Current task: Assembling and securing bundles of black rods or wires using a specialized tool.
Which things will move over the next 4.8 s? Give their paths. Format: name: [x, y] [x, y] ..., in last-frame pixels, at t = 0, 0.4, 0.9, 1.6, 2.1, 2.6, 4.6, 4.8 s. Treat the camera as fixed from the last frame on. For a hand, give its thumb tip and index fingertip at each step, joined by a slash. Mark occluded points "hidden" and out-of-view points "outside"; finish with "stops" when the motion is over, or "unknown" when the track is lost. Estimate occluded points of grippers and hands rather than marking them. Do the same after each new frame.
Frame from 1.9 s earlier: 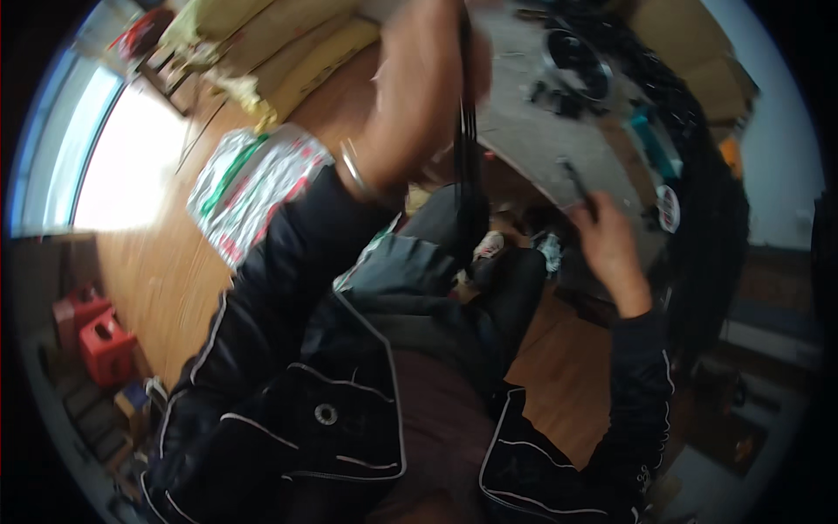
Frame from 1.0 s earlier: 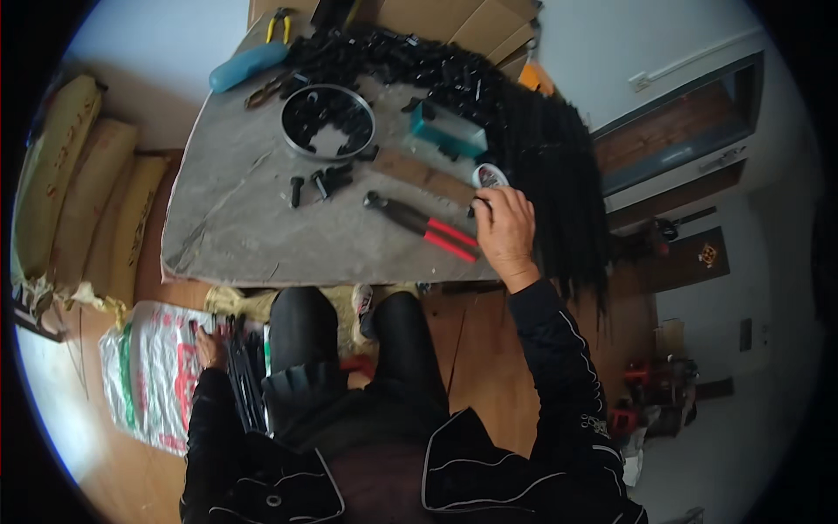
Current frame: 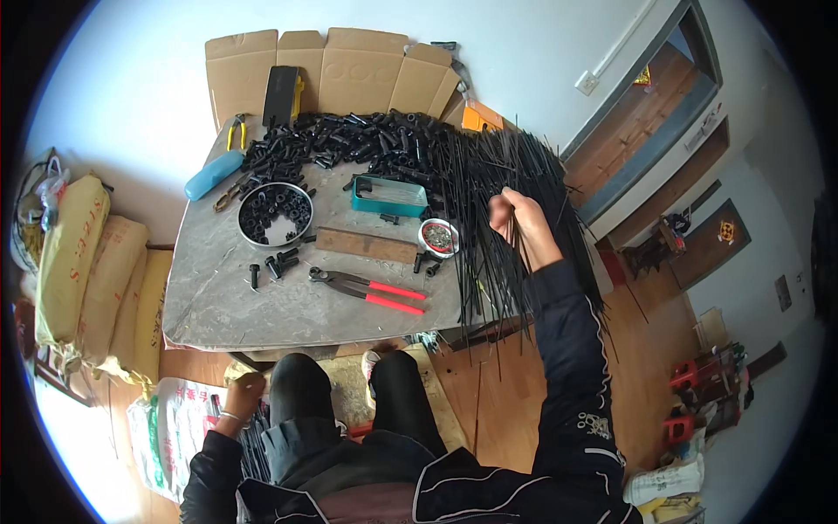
bundle of black rods: [513, 225] [377, 213] [346, 111] [335, 200] [364, 200] [378, 218] [328, 208] [353, 223]
left hand: [265, 384]/[266, 379] [394, 257]/[396, 252] [391, 98]/[375, 110] [318, 119]/[357, 146] [378, 170]/[378, 193] [393, 187]/[383, 200] [346, 213]/[372, 199] [363, 246]/[392, 236]
right hand: [505, 188]/[501, 201] [385, 289]/[389, 270] [321, 226]/[329, 223] [333, 302]/[329, 298] [372, 299]/[352, 293] [403, 274]/[386, 278] [392, 303]/[392, 274] [376, 265]/[377, 211]

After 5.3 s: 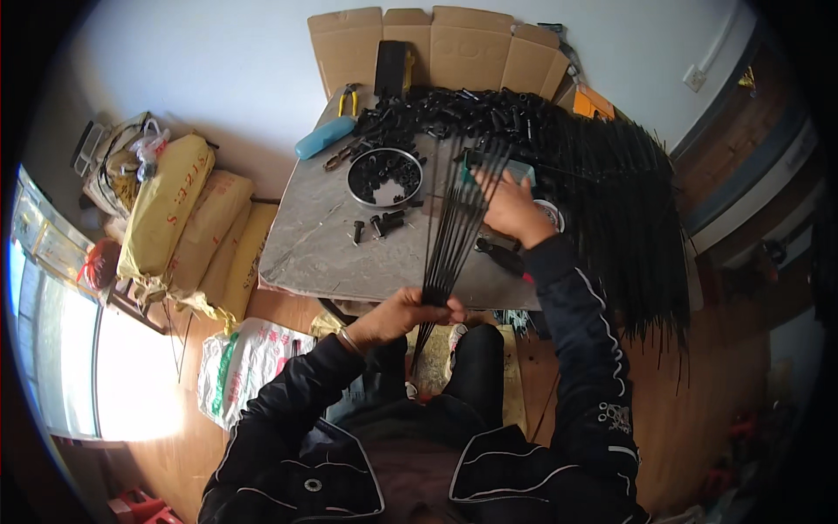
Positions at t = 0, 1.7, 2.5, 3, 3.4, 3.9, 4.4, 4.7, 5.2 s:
bundle of black rods: [440, 279] [462, 248] [461, 255] [461, 255] [469, 258] [483, 263] stops
thin metal wire: hidden hidden [509, 243] [509, 245] [513, 247] [525, 250] [531, 256] [529, 253] [516, 245]
left hand: [447, 315]/[461, 312] [489, 249]/[499, 244] [488, 246]/[501, 241] [487, 245]/[501, 236] [496, 250]/[507, 251] [509, 260]/[521, 254] [516, 265]/[525, 262] [515, 265]/[524, 261] [508, 274]/[512, 253]
right hand: [495, 206]/[482, 171] [494, 168]/[496, 168] [527, 244]/[519, 229] [531, 252]/[516, 231] [535, 249]/[522, 231] [537, 259]/[533, 245] [546, 256]/[542, 247] [540, 254]/[536, 247] [529, 244]/[528, 238]

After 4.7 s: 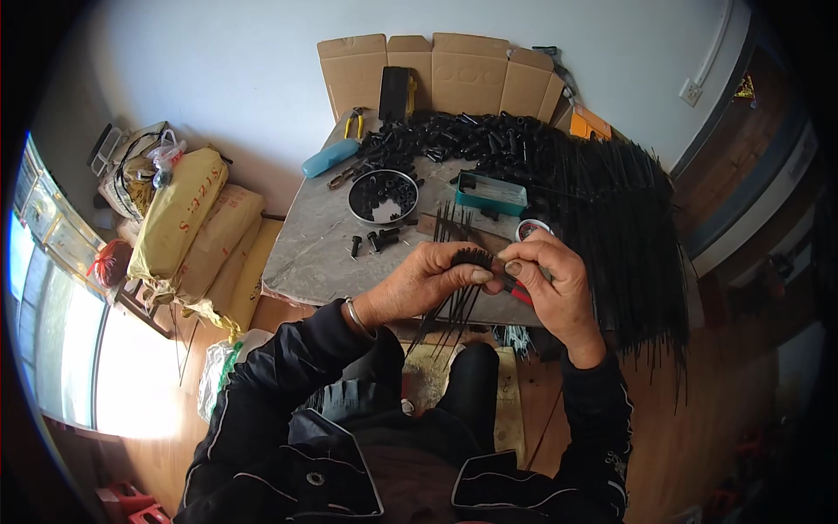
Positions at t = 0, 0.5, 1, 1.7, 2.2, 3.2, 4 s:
bundle of black rods: [462, 276] [460, 274] [444, 273] [451, 280] [444, 291] [444, 288] [444, 282]
thin metal wire: [499, 263] [486, 256] [464, 249] hidden hidden hidden hidden
left hand: [486, 275]/[497, 272] [481, 284]/[486, 265] [461, 295]/[470, 252] [465, 322]/[470, 289] [457, 320]/[455, 259] [454, 342]/[458, 279] [454, 341]/[455, 274]
right hand: [510, 264]/[506, 257] [498, 255]/[496, 249] [478, 252]/[479, 242] [445, 248]/[453, 237] [454, 234]/[456, 228] [478, 186]/[484, 188] [490, 191]/[493, 189]

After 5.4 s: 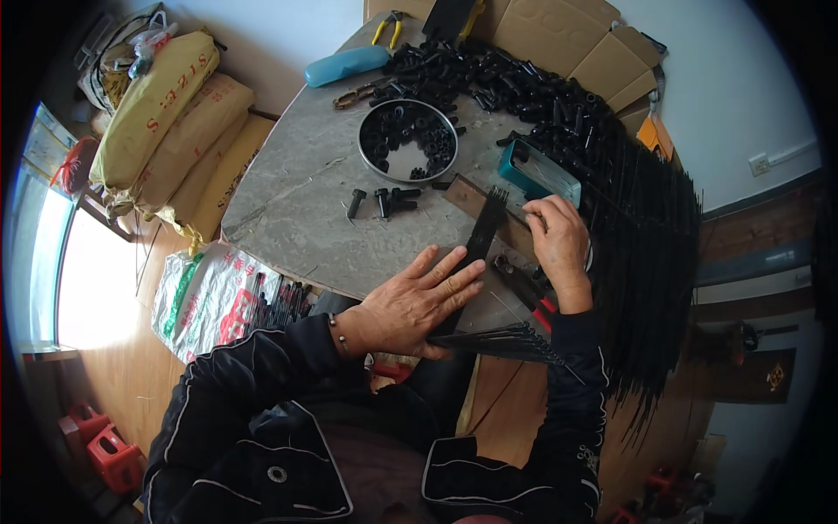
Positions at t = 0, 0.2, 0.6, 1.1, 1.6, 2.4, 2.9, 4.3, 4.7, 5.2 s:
thin metal wire: [521, 214] [517, 207] [509, 206] [502, 198] hidden hidden hidden hidden hidden hidden
right hand: [535, 215]/[534, 208] [533, 208]/[533, 204] [527, 209]/[527, 205] [516, 205]/[517, 198] [540, 178]/[540, 176] [542, 201]/[540, 195] [535, 221]/[531, 216] [540, 220]/[538, 207] [530, 216]/[523, 206] [487, 273]/[467, 250]

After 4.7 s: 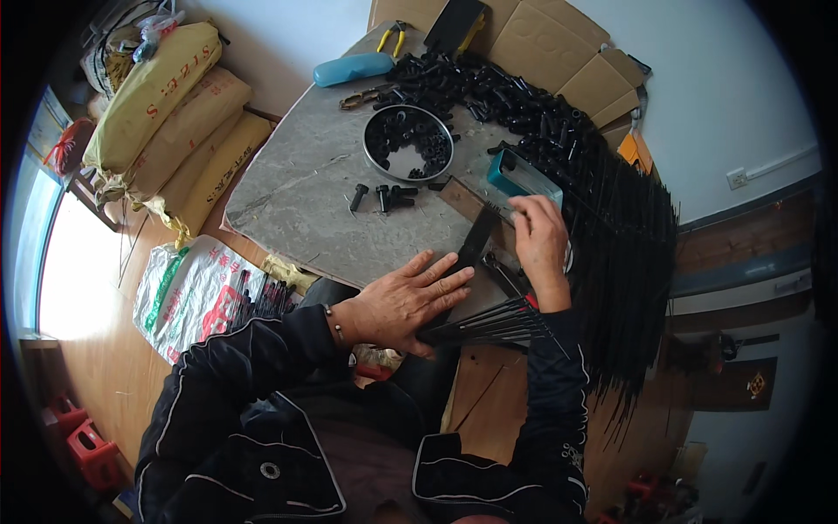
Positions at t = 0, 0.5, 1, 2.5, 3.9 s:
bundle of black rods: [456, 282] [448, 267] [352, 347] [382, 313] [413, 405]
left hand: [430, 357]/[468, 288] [447, 336]/[497, 278] [300, 272]/[287, 259] [400, 366]/[409, 363] [439, 377]/[456, 359]
right hand: [515, 217]/[509, 208] [477, 264]/[459, 243] [384, 416]/[365, 411] [357, 389]/[354, 384] [475, 371]/[475, 372]

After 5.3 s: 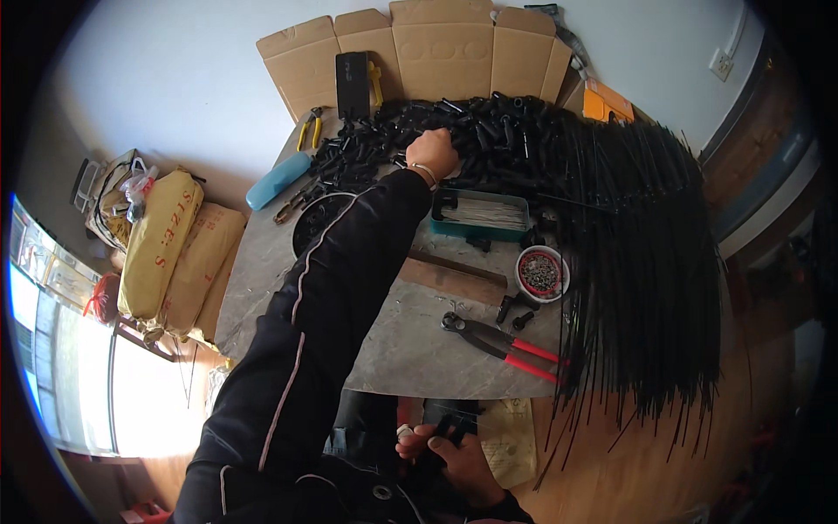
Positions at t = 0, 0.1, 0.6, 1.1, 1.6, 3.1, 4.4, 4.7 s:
bundle of black rods: [443, 441] [442, 435] [428, 439] [424, 446] [398, 470] [391, 490] [389, 480] [392, 477]
black plastic sleeve: hidden hidden hidden [401, 144] [345, 384] [363, 413] [345, 403] [351, 420]
left hand: [448, 150]/[444, 147] [441, 129]/[440, 124] [390, 163]/[395, 153] [405, 159]/[400, 152] [366, 388]/[375, 379] [385, 415]/[391, 408] [375, 409]/[385, 404] [385, 439]/[388, 420]
right hand: [431, 443]/[416, 432] [431, 440]/[415, 430] [415, 439]/[400, 432] [415, 442]/[401, 433] [397, 443]/[387, 436] [391, 465]/[386, 452] [384, 460]/[382, 448] [383, 458]/[382, 446]

